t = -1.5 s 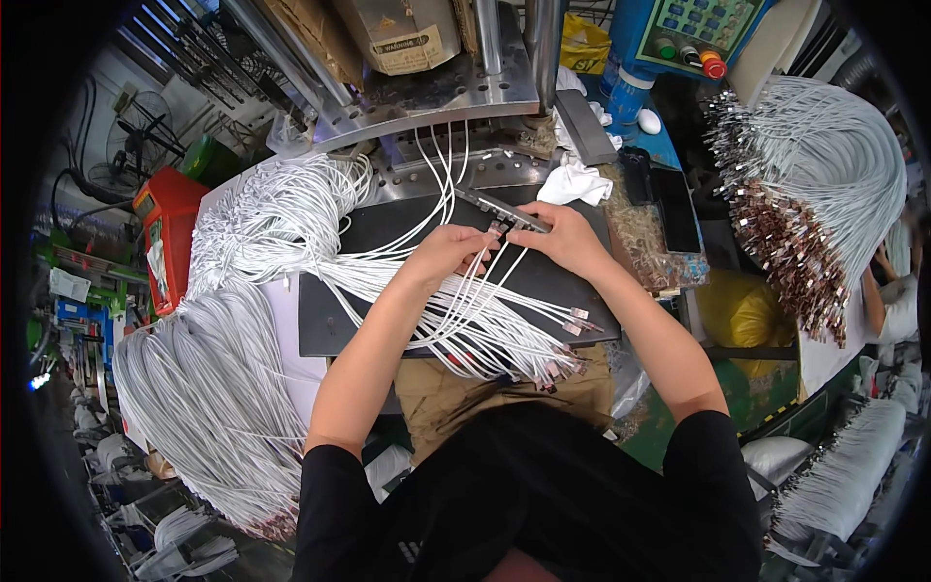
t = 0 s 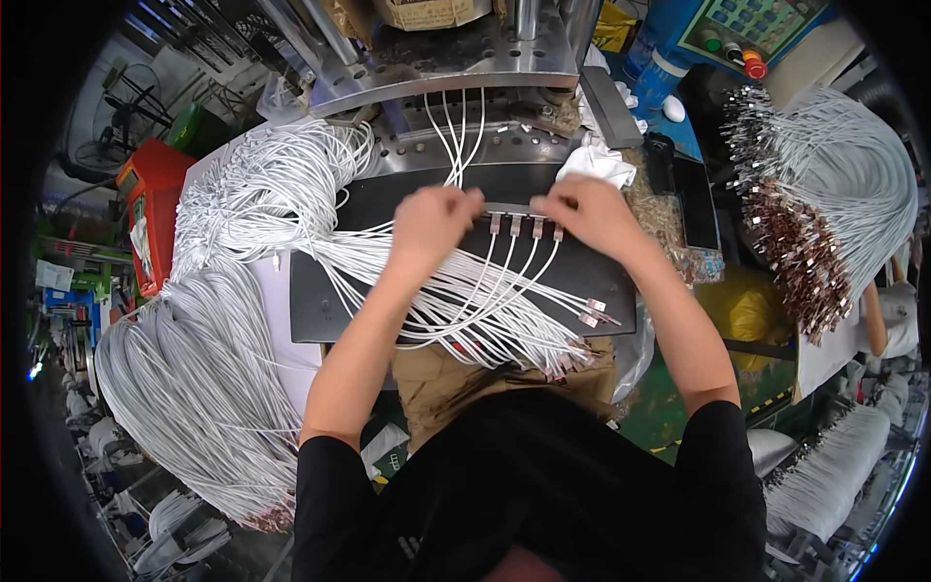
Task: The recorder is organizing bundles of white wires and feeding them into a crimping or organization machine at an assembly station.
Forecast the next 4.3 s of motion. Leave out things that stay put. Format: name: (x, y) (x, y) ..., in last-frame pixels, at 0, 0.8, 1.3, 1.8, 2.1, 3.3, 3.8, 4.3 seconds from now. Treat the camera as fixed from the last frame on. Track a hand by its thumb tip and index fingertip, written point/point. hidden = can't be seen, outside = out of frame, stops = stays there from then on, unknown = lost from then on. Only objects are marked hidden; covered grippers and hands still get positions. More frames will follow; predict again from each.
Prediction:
metal fixture bar: (516, 210) (509, 215) (509, 215) (451, 141) (450, 130) (447, 86) hidden hidden
set of four white cables: (458, 153) (382, 205) hidden hidden hidden hidden hidden hidden
set of four white cables: (506, 269) (509, 269) (514, 269) (462, 203) (463, 111) (445, 166) stops
left hand: (475, 196)/(464, 202) (290, 186)/(323, 187) (495, 310)/(499, 294) (493, 258)/(480, 255) (493, 143)/(471, 148) (432, 300)/(438, 311) (381, 347)/(393, 354) (396, 350)/(407, 350)
right hand: (542, 207)/(546, 196) (503, 56)/(508, 33) (531, 166)/(535, 140) (521, 135)/(519, 120) (477, 47)/(476, 54) (644, 204)/(643, 190) (606, 355)/(598, 332) (611, 351)/(609, 327)

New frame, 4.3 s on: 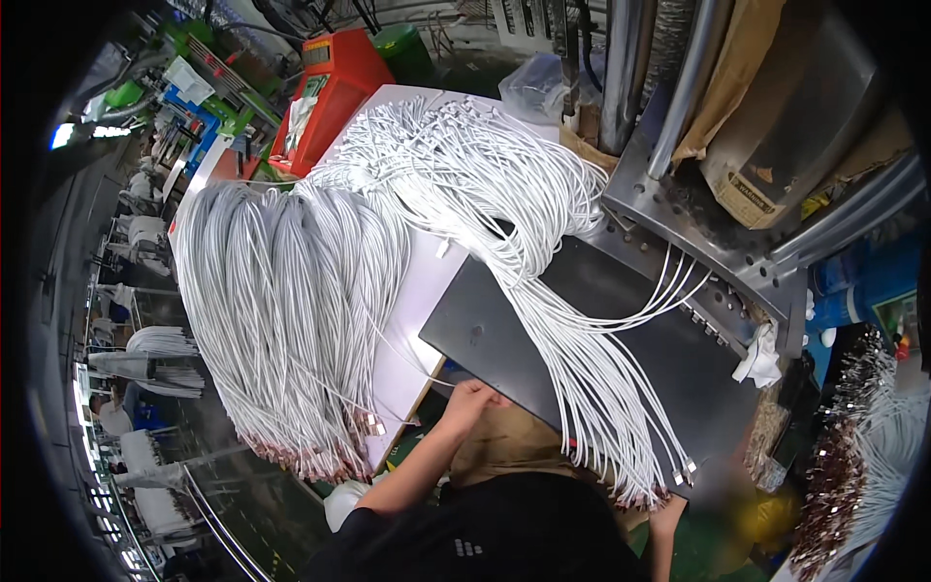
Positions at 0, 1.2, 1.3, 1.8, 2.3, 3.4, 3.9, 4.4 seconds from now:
metal fixture bar: (713, 326) (713, 326) (713, 326) (713, 326) (713, 326) (713, 326) (713, 326) (705, 309)
large tied bundle of white cables: (589, 371) (589, 371) (589, 371) (589, 371) (590, 386) (600, 402) stops
set of four white cables: hidden hidden hidden hidden hidden (667, 361) (642, 384) (641, 341)
left hand: (495, 385)/(504, 392) (301, 109)/(298, 115) (315, 95)/(317, 103) (665, 464)/(685, 451) (592, 329)/(597, 314) (676, 356)/(652, 346) (659, 397)/(654, 409) (678, 312)/(682, 312)
right hand: (652, 489)/(664, 469) (750, 479)/(735, 480) (760, 490)/(745, 491) (693, 463)/(697, 439) (684, 496)/(686, 495) (683, 398)/(690, 374) (675, 362)/(667, 350) (703, 352)/(715, 327)

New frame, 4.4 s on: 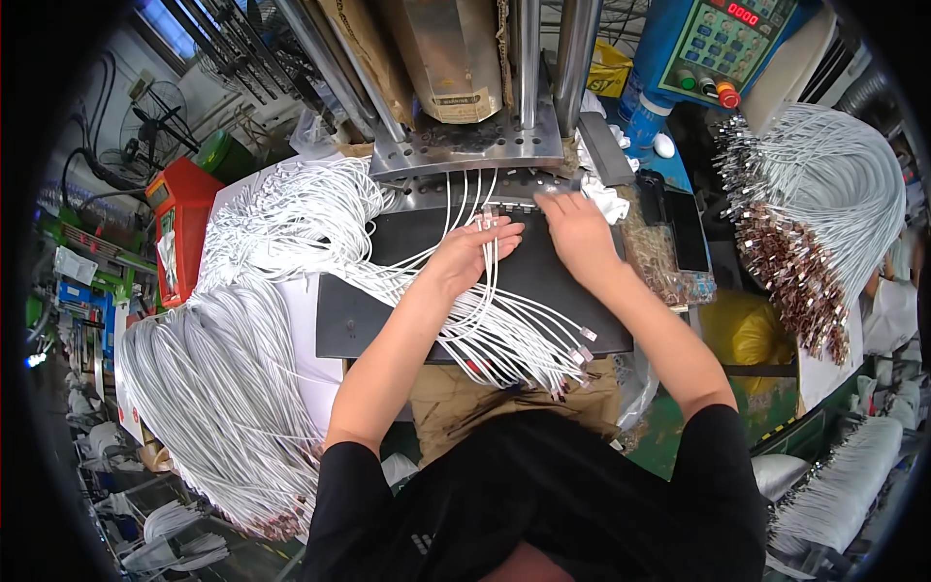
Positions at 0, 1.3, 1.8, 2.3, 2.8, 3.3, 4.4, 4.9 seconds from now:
metal fixture bar: (521, 202) (526, 222) (525, 224) (523, 229) (521, 232) (532, 235) (522, 237) hidden
set of four white cables: (489, 262) (497, 279) (505, 281) (508, 284) (507, 287) (523, 286) (522, 275) (474, 157)
left hand: (495, 218)/(505, 218) (520, 247)/(521, 257) (518, 247)/(516, 257) (511, 239)/(511, 250) (503, 249)/(502, 262) (467, 162)/(476, 177) (522, 314)/(520, 301) (503, 191)/(486, 200)
right hand: (544, 234)/(539, 210) (535, 240)/(531, 229) (536, 253)/(536, 239) (536, 254)/(535, 240) (535, 258)/(538, 247) (510, 123)/(517, 109) (565, 245)/(560, 228) (503, 100)/(508, 100)

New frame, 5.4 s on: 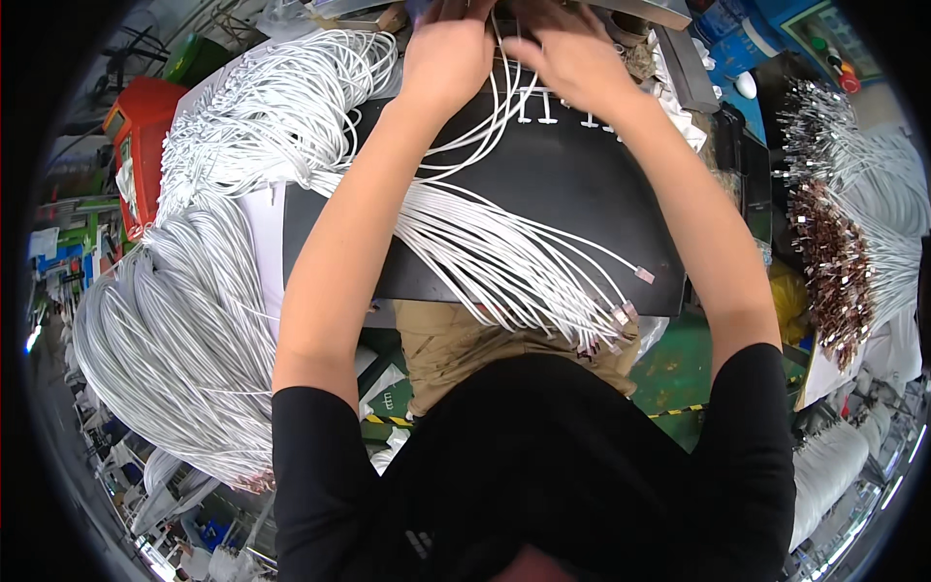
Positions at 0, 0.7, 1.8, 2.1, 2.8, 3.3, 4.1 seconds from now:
large tied bundle of white cables: (480, 255) (480, 255) (480, 255) (480, 255) (547, 198) (564, 254) (564, 254)
set of four white cables: (499, 95) (527, 84) stops
set of four white cables: hidden hidden hidden hidden hidden (558, 179) (571, 152)
white plastic runner: (553, 108) (553, 108) (553, 108) (553, 108) (719, 315) hidden hidden
left hand: (492, 36)/(485, 17) (492, 189)/(492, 169) (387, 289)/(397, 294) (412, 304)/(410, 297) (486, 160)/(492, 130) (518, 184)/(496, 184) (539, 150)/(516, 161)
right hand: (528, 21)/(540, 1) (692, 121)/(684, 104) (610, 327)/(621, 294) (669, 316)/(658, 322) (731, 296)/(712, 301) (625, 241)/(654, 195) (618, 172)/(617, 145)

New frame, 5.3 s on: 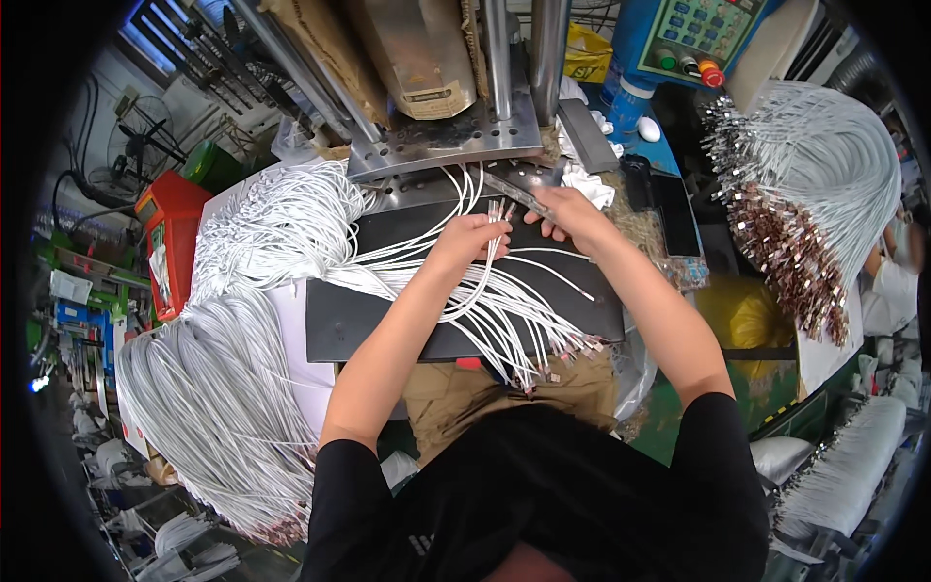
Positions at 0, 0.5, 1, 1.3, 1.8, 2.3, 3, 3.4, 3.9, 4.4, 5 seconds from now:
metal fixture bar: (518, 195) (513, 203) (514, 196) (512, 205) (525, 207) (529, 209) (513, 223) (513, 223) (513, 223) (505, 221) hidden
set of four white cables: (464, 194) (464, 194) (464, 194) (464, 194) (464, 194) (464, 194) (459, 178) (449, 171) (192, 222) hidden hidden
set of four white cables: (492, 250) (498, 256) (488, 255) (491, 257) (498, 260) (502, 261) (514, 269) (514, 269) (514, 269) (517, 257) (452, 141)
white plastic runner: hidden hidden hidden hidden hidden hidden hidden hidden (463, 146) (476, 207) (476, 207)
left hand: (503, 225)/(504, 228) (517, 236)/(515, 239) (505, 230)/(505, 237) (509, 226)/(513, 234) (505, 226)/(510, 235) (490, 222)/(496, 237) (469, 170)/(477, 187) (463, 177)/(472, 193) (227, 225)/(240, 237) (518, 300)/(512, 294) (483, 168)/(469, 180)
right hand: (532, 200)/(525, 207) (529, 199)/(517, 202) (527, 207)/(522, 203) (519, 215)/(518, 208) (523, 224)/(524, 216) (532, 228)/(534, 219) (530, 170)/(531, 165) (492, 107)/(504, 95) (485, 120)/(487, 110) (554, 222)/(549, 208) (487, 88)/(488, 86)

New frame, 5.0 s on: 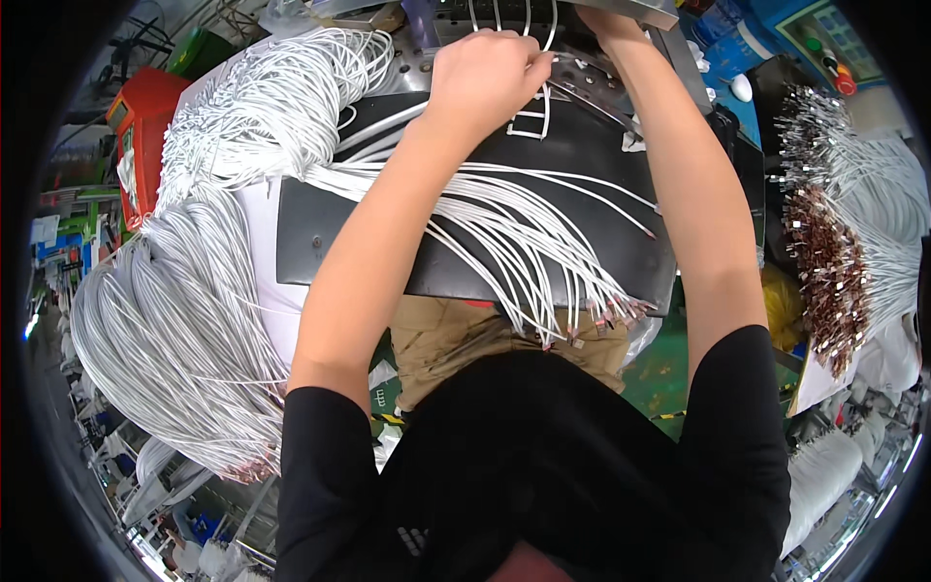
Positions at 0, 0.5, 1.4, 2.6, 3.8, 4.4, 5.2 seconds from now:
large tied bundle of white cables: (495, 218) (495, 218) (495, 218) (495, 218) (564, 198) (488, 185) (518, 191)
set of four white cables: (516, 20) (508, 78) stops
left hand: (559, 61)/(535, 70) (497, 37)/(488, 12) (400, 313)/(420, 330) (408, 296)/(414, 299) (555, 207)/(548, 175) (419, 166)/(406, 162) (515, 167)/(507, 162)
right hand: outside (520, 27)/outside (713, 309)/(700, 316) (635, 318)/(630, 323) (669, 277)/(685, 260) (554, 201)/(565, 160) (581, 180)/(576, 160)

